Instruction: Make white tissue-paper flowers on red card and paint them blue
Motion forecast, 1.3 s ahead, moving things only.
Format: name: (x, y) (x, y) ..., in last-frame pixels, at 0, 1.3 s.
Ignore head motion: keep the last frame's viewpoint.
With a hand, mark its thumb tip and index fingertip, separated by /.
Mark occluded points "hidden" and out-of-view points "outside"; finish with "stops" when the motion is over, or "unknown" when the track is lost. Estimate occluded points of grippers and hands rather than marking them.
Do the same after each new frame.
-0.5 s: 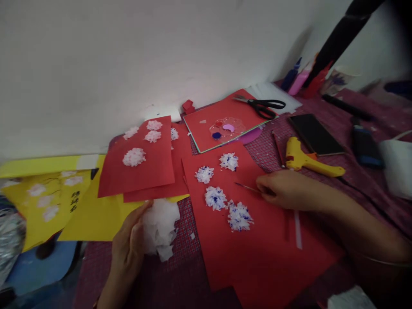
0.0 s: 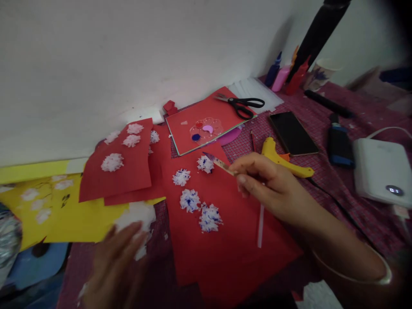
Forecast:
thin wooden paintbrush: (230, 172) (241, 190)
left hand: (141, 254)/(145, 236) (169, 221)/(167, 202)
right hand: (242, 177)/(233, 174) (239, 185)/(227, 184)

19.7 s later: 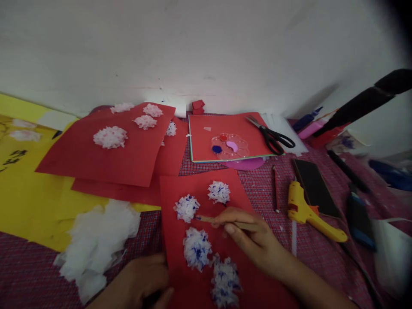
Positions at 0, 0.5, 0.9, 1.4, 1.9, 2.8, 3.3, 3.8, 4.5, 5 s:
thin wooden paintbrush: (227, 223) (232, 223) (230, 222) (230, 223) (238, 213) (236, 210) (236, 210) (237, 210) (239, 210) (253, 215)
right hand: (226, 226)/(212, 225) (229, 224)/(217, 224) (227, 225)/(215, 225) (227, 224)/(215, 224) (235, 213)/(224, 219) (235, 210)/(225, 217) (234, 208)/(226, 221) (235, 209)/(227, 222) (237, 210)/(228, 216) (249, 210)/(245, 225)

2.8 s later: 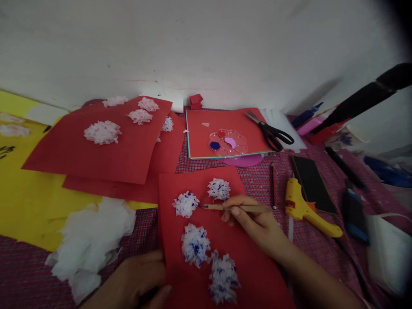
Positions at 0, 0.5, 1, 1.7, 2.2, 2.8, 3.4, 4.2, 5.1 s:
thin wooden paintbrush: (233, 208) (233, 207) (234, 207) (236, 207) (250, 212) (250, 213) (245, 216) (316, 231) (260, 221)
left hand: (173, 284)/(183, 301) (176, 289)/(187, 302) (177, 289)/(178, 308) (175, 287)/(179, 308) (174, 286)/(190, 297) (178, 281)/(187, 297) (178, 278)/(171, 301) (175, 295)/outside unknown
right hand: (232, 208)/(222, 214) (232, 206)/(223, 219) (232, 206)/(224, 219) (234, 207)/(225, 213) (246, 208)/(242, 222) (242, 210)/(240, 226) (239, 215)/(236, 232) (308, 224)/(282, 232) (268, 217)/(252, 224)

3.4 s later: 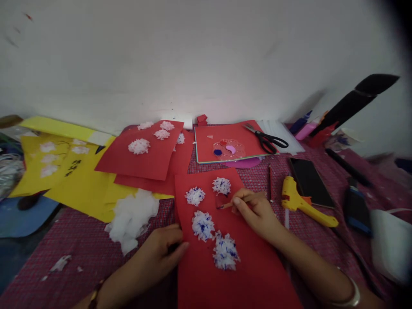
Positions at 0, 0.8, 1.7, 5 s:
thin wooden paintbrush: (239, 202) (280, 199) (250, 203) (233, 199)
red card with four blue-painted tissue flowers: (221, 238) (221, 233) hidden (138, 143)
right hand: (234, 198)/(233, 214) (271, 192)/(261, 205) (252, 196)/(246, 207) (248, 184)/(235, 175)

